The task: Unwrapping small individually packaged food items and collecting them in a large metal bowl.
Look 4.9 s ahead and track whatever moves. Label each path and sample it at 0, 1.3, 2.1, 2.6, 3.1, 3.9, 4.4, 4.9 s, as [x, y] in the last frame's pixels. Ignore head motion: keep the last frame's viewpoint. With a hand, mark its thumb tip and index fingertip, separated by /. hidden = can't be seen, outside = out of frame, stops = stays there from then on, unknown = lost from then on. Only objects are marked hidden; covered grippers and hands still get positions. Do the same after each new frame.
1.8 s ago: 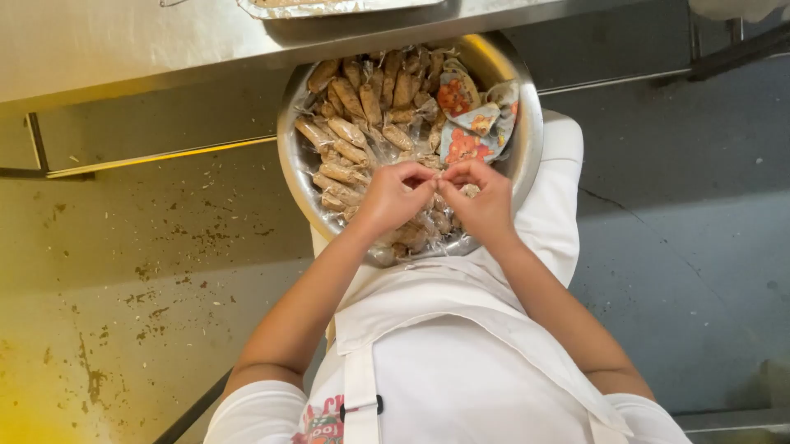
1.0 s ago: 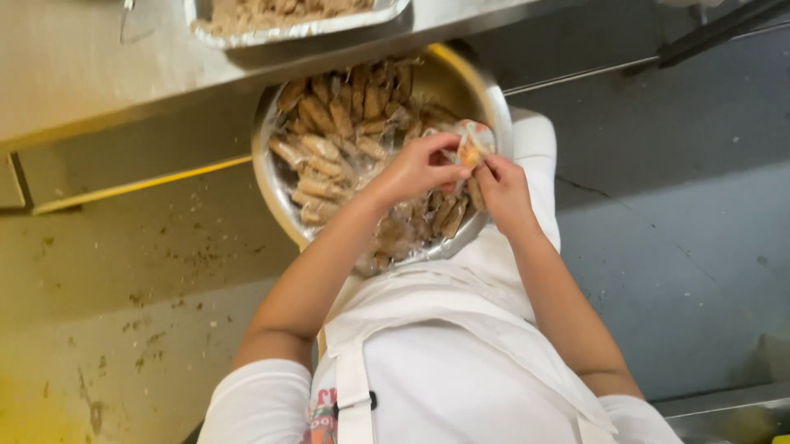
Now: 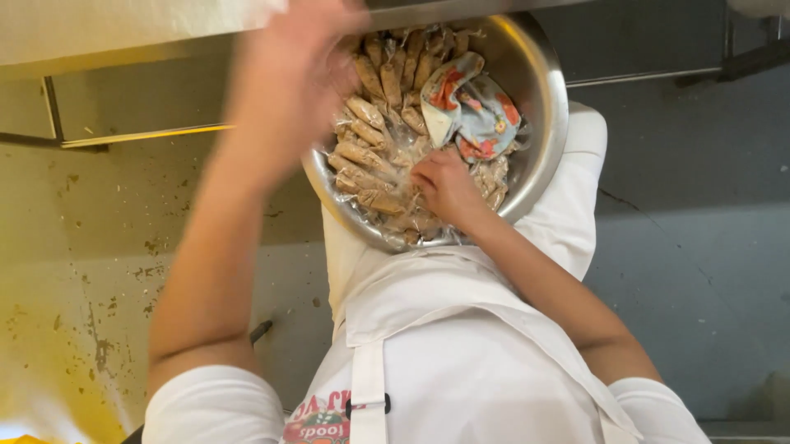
plastic-wrapped sausage: hidden [431, 172] [426, 179] [423, 137] [437, 143] [426, 159] [432, 165] [448, 185]
left hand: [376, 128]/[386, 81] [426, 130]/[446, 138] outside [389, 104]/[393, 100] outside [425, 125]/[436, 138] [437, 152]/[436, 150] [446, 171]/[447, 164]
right hand: [411, 181]/[414, 178] [433, 154]/[419, 147] [421, 164]/[412, 172] [440, 106]/[432, 107] [445, 120]/[438, 133] [437, 135]/[438, 128] [442, 147]/[439, 134] [446, 170]/[447, 160]

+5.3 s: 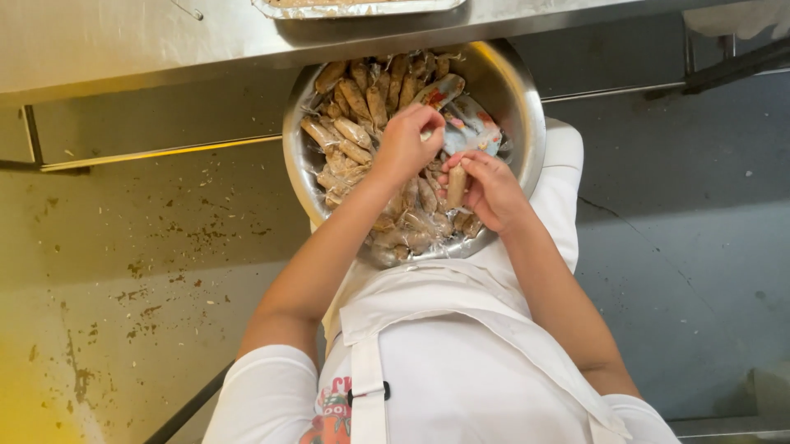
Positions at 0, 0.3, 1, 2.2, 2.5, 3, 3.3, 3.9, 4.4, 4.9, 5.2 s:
plastic-wrapped sausage: [456, 186] [475, 183] [477, 184] hidden hidden hidden hidden hidden hidden hidden hidden
plastic-wrapped sausage: hidden hidden hidden hidden [392, 146] [424, 180] [411, 201] [427, 192] [426, 178] stops
left hand: [443, 134]/[443, 130] [473, 157]/[473, 140] [453, 153]/[449, 136] [349, 131]/[358, 116] [372, 148]/[371, 147] [429, 152]/[436, 143] [415, 149]/[422, 172] [204, 45]/[179, 9] [402, 154]/[416, 140] [414, 156]/[429, 156] [287, 50]/[296, 46]
right hand: [461, 160]/[450, 161] [470, 154]/[462, 155] [488, 153]/[477, 163] [391, 154]/[387, 149] [411, 140]/[376, 159] [417, 171]/[409, 171] [421, 178]/[414, 192] [435, 178]/[429, 190] [441, 144]/[439, 149] [445, 140]/[440, 150] [447, 142]/[445, 156]

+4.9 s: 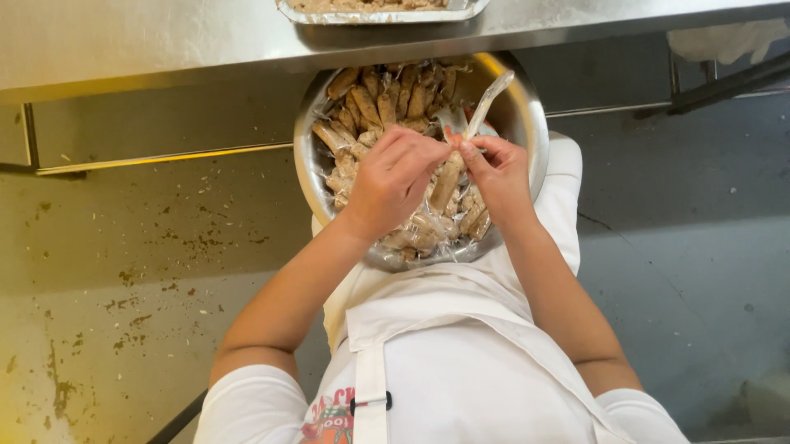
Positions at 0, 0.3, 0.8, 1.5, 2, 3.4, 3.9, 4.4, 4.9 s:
floral patterned cloth: [469, 128] [469, 128] [469, 128] [469, 128] [469, 128] [469, 128] [469, 128] [469, 128] [482, 138]
plastic-wrapped sausage: [446, 181] [447, 179] [441, 190] [443, 200] [457, 164] [451, 209] [487, 195] [486, 208] [505, 196]
left hand: [439, 151]/[455, 150] [316, 51]/[327, 47] [433, 146]/[443, 142] [426, 136]/[439, 138] [446, 188]/[444, 204] [447, 195]/[448, 188] [483, 176]/[485, 177] [501, 168]/[500, 185] [467, 176]/[464, 168]
right hand: [461, 142]/[456, 151] [463, 144]/[461, 158] [445, 152]/[430, 167] [445, 168]/[435, 181] [452, 145]/[453, 147] [449, 189]/[455, 181] [482, 186]/[478, 186] [493, 185]/[486, 180] [515, 168]/[504, 168]

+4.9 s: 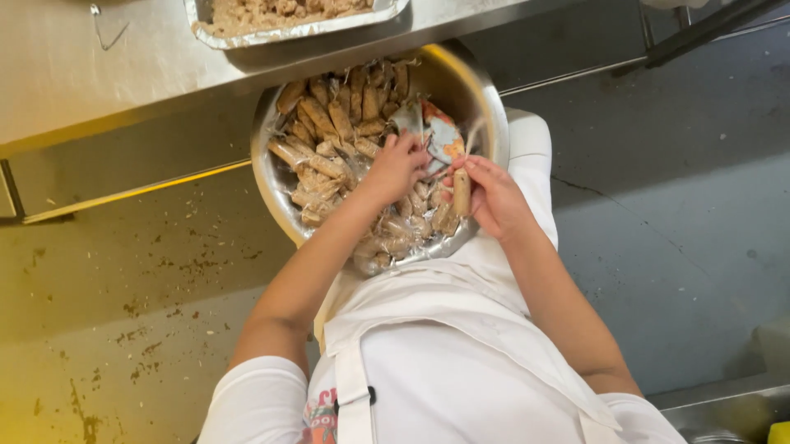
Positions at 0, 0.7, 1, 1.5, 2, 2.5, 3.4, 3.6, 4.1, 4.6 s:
floral patterned cloth: [434, 134] [450, 161] [448, 136] [439, 155] [447, 146] [412, 136] stops
plastic-wrapped sausage: [462, 192] [450, 213] [456, 200] [451, 212] [462, 191] hidden hidden hidden hidden hidden
plastic-wrapped sausage: hidden hidden hidden hidden hidden hidden [355, 207] [366, 222] [387, 204] [448, 156]
left hand: [427, 175]/[422, 167] [442, 155]/[445, 152] [433, 139]/[436, 125] [460, 190]/[453, 149] [439, 157]/[438, 117] [187, 61]/[177, 81] [316, 125]/[342, 142] [308, 125]/[330, 149] [373, 187]/[375, 155] [337, 95]/[350, 107]
right hand: [467, 163]/[457, 164] [446, 186]/[443, 189] [465, 180]/[459, 186] [454, 176]/[451, 187] [468, 173]/[458, 175] [330, 198]/[315, 191] [359, 172]/[346, 169] [362, 188]/[356, 198] [372, 173]/[379, 192] [447, 151]/[438, 163]

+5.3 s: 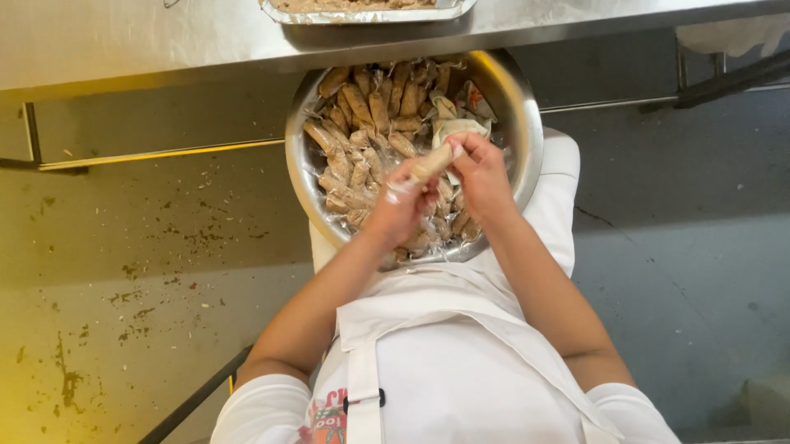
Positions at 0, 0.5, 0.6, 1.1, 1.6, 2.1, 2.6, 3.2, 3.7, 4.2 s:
floral patterned cloth: [462, 121] [462, 121] [462, 121] [462, 121] [462, 121] [486, 137] [448, 94] [432, 105] stops
plastic-wrapped sausage: [431, 164] [438, 195] [438, 203] [436, 205] [473, 194] [487, 187] [497, 114] hidden hidden hidden
left hand: [431, 169]/[437, 165] [431, 179]/[433, 174] [431, 183]/[431, 183] [437, 194]/[441, 188] [470, 159]/[472, 157] [481, 154]/[477, 137] [468, 115]/[441, 66] [389, 129]/[392, 111] [396, 100]/[411, 128] [398, 144]/[406, 116]
right hand: [451, 146]/[444, 144] [437, 175]/[433, 173] [434, 183]/[435, 180] [445, 184]/[448, 173] [475, 169]/[467, 167] [483, 151]/[480, 152] [510, 100]/[500, 90] [424, 151]/[424, 149] [436, 167]/[427, 178] [436, 163]/[427, 180]

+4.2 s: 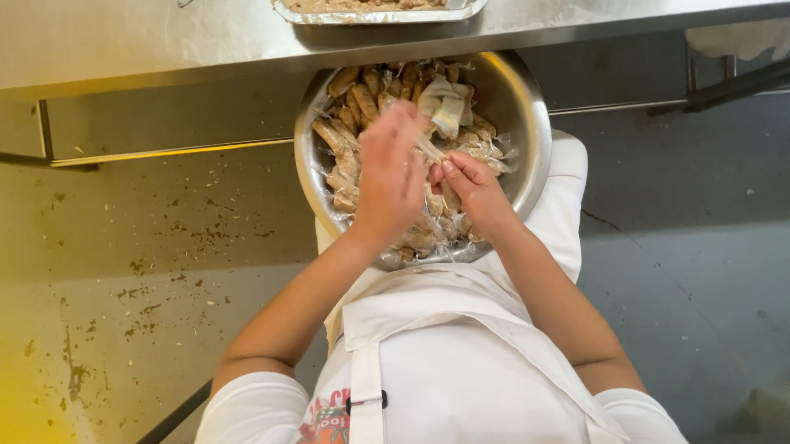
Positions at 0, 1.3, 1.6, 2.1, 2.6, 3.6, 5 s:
plastic-wrapped sausage: [451, 192] [414, 169] [422, 164] [435, 174] [439, 146] [452, 192] [482, 187]
left hand: [410, 145]/[418, 117] [319, 103]/[328, 100] [409, 142]/[411, 141] outside [457, 167]/[461, 187] [443, 192]/[444, 190] [453, 134]/[455, 125]
right hand: [446, 165]/[437, 181] [435, 142]/[427, 138] [439, 138]/[435, 135] [443, 149]/[433, 158] [458, 143]/[457, 139] [460, 173]/[456, 164] [492, 158]/[481, 159]

